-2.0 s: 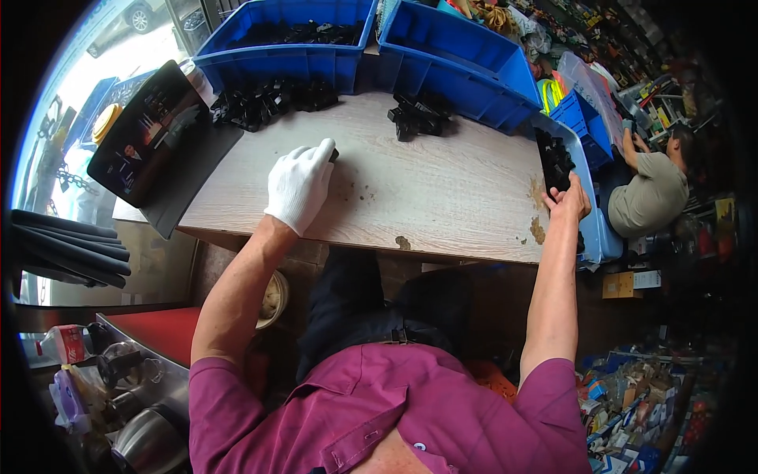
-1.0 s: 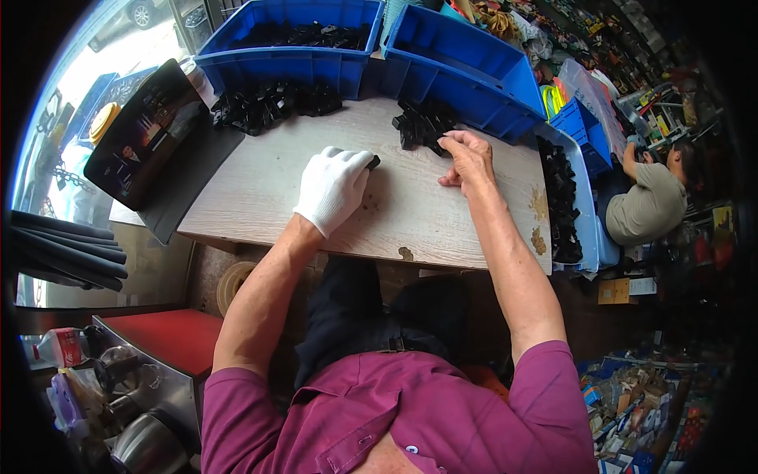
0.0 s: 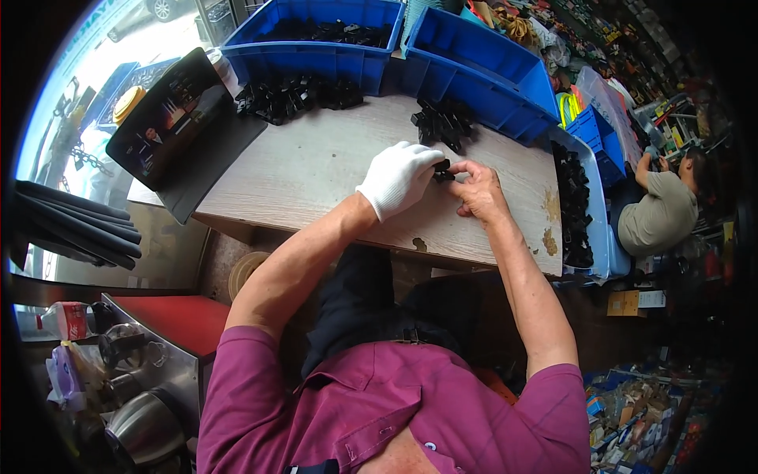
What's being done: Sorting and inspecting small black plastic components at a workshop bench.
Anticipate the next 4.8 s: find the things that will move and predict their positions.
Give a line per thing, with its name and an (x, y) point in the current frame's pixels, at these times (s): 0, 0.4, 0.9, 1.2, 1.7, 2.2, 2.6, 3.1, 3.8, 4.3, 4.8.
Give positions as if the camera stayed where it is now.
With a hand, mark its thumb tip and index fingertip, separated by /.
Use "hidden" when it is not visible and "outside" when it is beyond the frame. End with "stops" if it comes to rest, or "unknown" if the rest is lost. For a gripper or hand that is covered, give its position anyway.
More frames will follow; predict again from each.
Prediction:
black plastic housing: (444, 175) (452, 178) (446, 170) (456, 168) (530, 176) hidden hidden hidden hidden hidden hidden
small black plastic insert: hidden hidden hidden (359, 104) (360, 122) (378, 129) (389, 138) (388, 143) (438, 170) hidden hidden
black plastic housing: hidden hidden hidden hidden hidden (453, 144) (454, 142) (446, 154) (442, 172) (440, 172) (453, 162)
left hand: (428, 168)/(439, 158) (432, 182)/(447, 172) (368, 118)/(370, 103) (346, 111)/(344, 110) (351, 123)/(344, 127) (371, 143)/(375, 132) (379, 144)/(382, 140) (382, 148)/(386, 133) (429, 169)/(443, 161) (424, 181)/(435, 168) (316, 126)/(315, 115)
right hand: (447, 185)/(447, 173) (450, 188)/(447, 173) (445, 182)/(452, 177) (455, 176)/(461, 175) (532, 179)/(534, 185) (521, 165)/(524, 166) (452, 144)/(461, 141) (449, 160)/(458, 159) (448, 181)/(444, 168) (439, 184)/(437, 170) (451, 174)/(457, 171)

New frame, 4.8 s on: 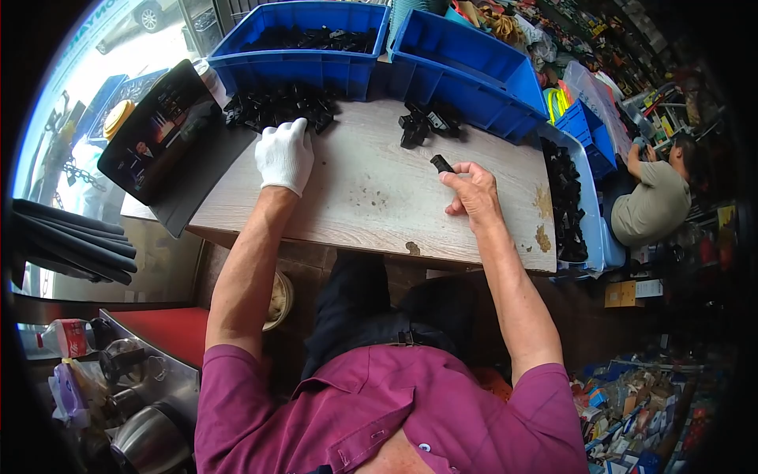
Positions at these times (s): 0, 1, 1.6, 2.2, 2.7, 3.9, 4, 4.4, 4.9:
small black plastic insert: hidden (368, 151) (364, 147) (425, 175) hidden hidden hidden hidden hidden
black plastic housing: hidden (436, 122) (434, 145) (429, 177) (431, 174) (428, 175) (424, 172) (430, 167) (437, 164)
left hand: (304, 134)/(303, 123) (355, 155)/(360, 152) (354, 153)/(361, 143) (412, 170)/(425, 164) (416, 172)/(431, 164) (410, 177)/(421, 164) (388, 151)/(396, 136) (335, 131)/(336, 129) (335, 127)/(350, 119)
right hand: (441, 176)/(447, 173) (438, 125)/(448, 130) (439, 151)/(446, 153) (433, 183)/(434, 175) (434, 183)/(433, 173) (427, 184)/(427, 171) (426, 183)/(431, 173) (429, 176)/(438, 172) (435, 173)/(443, 173)

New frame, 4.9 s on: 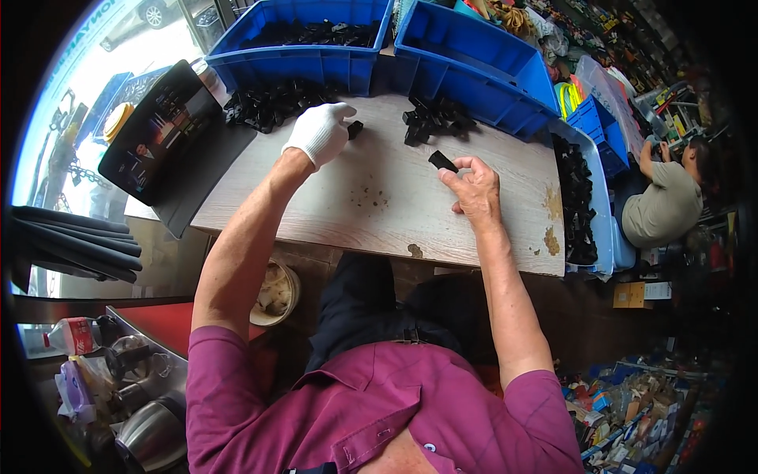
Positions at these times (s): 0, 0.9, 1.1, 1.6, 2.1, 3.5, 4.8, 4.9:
black plastic housing: (443, 162) (495, 154) hidden hidden hidden hidden hidden hidden
small black plastic insert: (354, 129) (372, 152) (380, 152) (380, 151) (375, 146) hidden hidden hidden
black plastic housing: hidden hidden hidden (461, 130) (474, 145) (450, 184) (489, 174) (519, 172)
left hand: (337, 124)/(354, 116) (355, 159)/(366, 149) (365, 159)/(374, 150) (368, 155)/(373, 149) (368, 151)/(373, 140) (432, 192)/(447, 179) (321, 116)/(320, 119) (315, 120)/(312, 125)
right hand: (441, 172)/(450, 171) (500, 158)/(504, 163) (554, 158)/(555, 165) (464, 120)/(471, 128) (476, 149)/(481, 154) (447, 192)/(447, 180) (494, 175)/(498, 179) (527, 171)/(529, 178)

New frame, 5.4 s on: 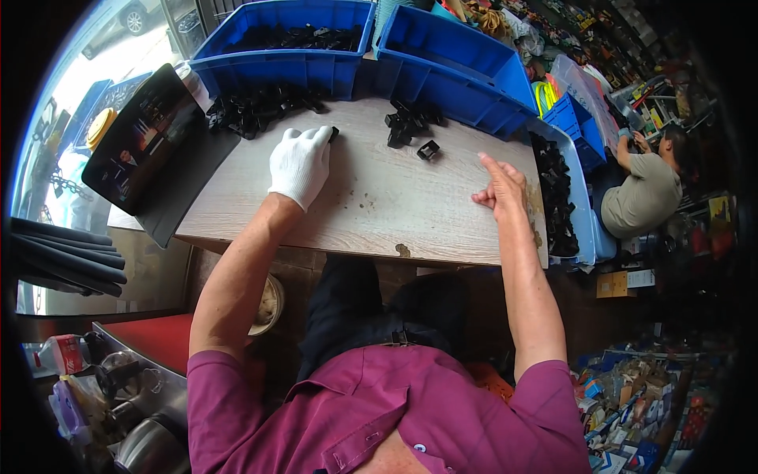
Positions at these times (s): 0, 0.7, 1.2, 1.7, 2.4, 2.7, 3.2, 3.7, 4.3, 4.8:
black plastic housing: (429, 150) (437, 147) (423, 177) (420, 182) (415, 185) (492, 178) hidden hidden hidden hidden
small black plastic insert: (333, 133) (340, 139) (415, 166) hidden hidden hidden hidden hidden hidden hidden
black plastic housing: hidden hidden hidden hidden (399, 138) (399, 138) (414, 135) (428, 156) (430, 166) (429, 167)
left hand: (325, 145)/(328, 130) (331, 145)/(336, 135) (400, 169)/(412, 159) (403, 183)/(420, 174) (399, 188)/(411, 171) (379, 148)/(380, 132) (402, 139)/(406, 126) (429, 170)/(435, 144) (393, 149)/(400, 130) (325, 125)/(321, 122)
right hand: (484, 153)/(487, 165) (421, 154)/(435, 159) (419, 189)/(424, 181) (422, 193)/(422, 183) (420, 191)/(423, 182) (496, 180)/(500, 183) (523, 187)/(522, 191) (432, 169)/(432, 171) (426, 175)/(428, 174) (425, 175)/(429, 178)

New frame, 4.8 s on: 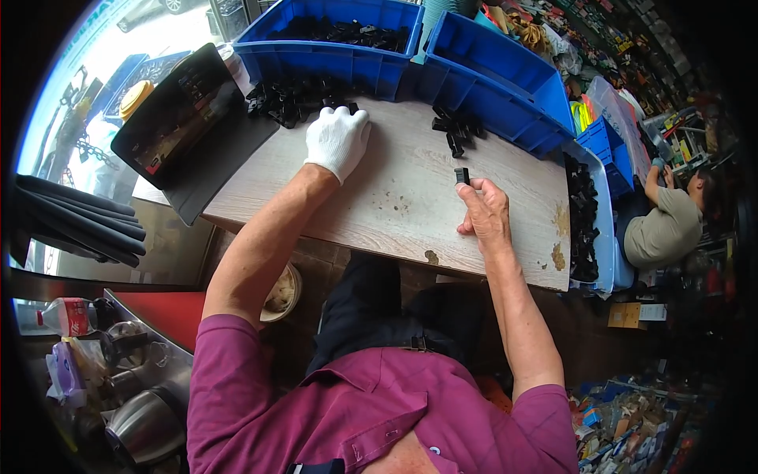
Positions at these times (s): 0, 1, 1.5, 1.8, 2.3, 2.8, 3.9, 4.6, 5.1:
black plastic housing: (462, 177) (462, 193) (463, 195) (462, 194) (461, 195) hidden hidden hidden hidden
small black plastic insert: (352, 108) (453, 192) hidden hidden hidden hidden hidden hidden hidden
black plastic housing: (455, 146) (455, 146) (455, 146) (455, 146) (455, 146) (455, 146) (454, 141) (455, 163) (453, 171)
left hand: (362, 123)/(358, 120) (439, 185)/(457, 181) (439, 201)/(459, 190) (440, 199)/(457, 188) (437, 199)/(451, 185) (432, 197)/(436, 190) (433, 195)/(438, 188) (364, 111)/(370, 103) (372, 106)/(373, 106)
right hand: (457, 184)/(460, 187) (445, 194)/(447, 187) (452, 204)/(450, 192) (452, 203)/(449, 190) (448, 200)/(452, 190) (589, 192)/(589, 200) (449, 150)/(462, 148) (458, 165)/(461, 173) (457, 169)/(458, 181)

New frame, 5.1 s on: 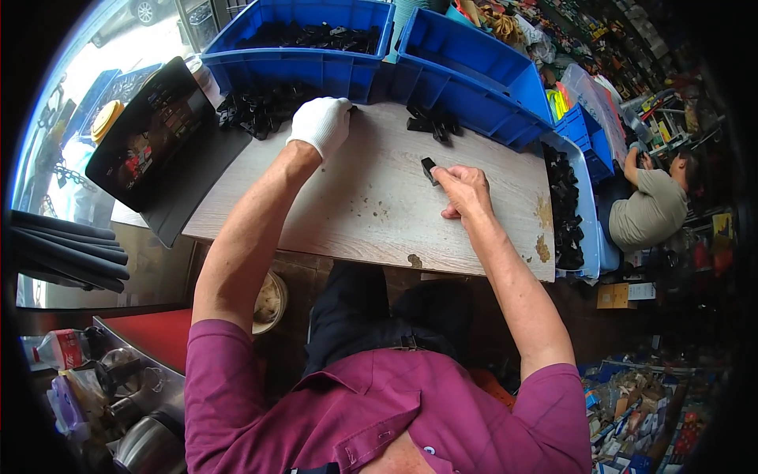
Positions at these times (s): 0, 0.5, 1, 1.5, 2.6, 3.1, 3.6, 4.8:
small black plastic insert: (353, 109) (348, 111) (341, 111) (387, 143) (433, 180) hidden hidden hidden
left hand: (344, 110)/(345, 109) (346, 114)/(342, 112) (345, 114)/(339, 109) (380, 147)/(386, 133) (422, 180)/(436, 169) (422, 178)/(436, 169) (422, 179)/(438, 168) (416, 170)/(420, 160)
right hand: (434, 168)/(436, 180) (429, 170)/(437, 182) (433, 179)/(438, 176) (424, 185)/(425, 169) (433, 190)/(430, 176) (428, 190)/(428, 178) (427, 190)/(429, 180) (427, 180)/(434, 175)

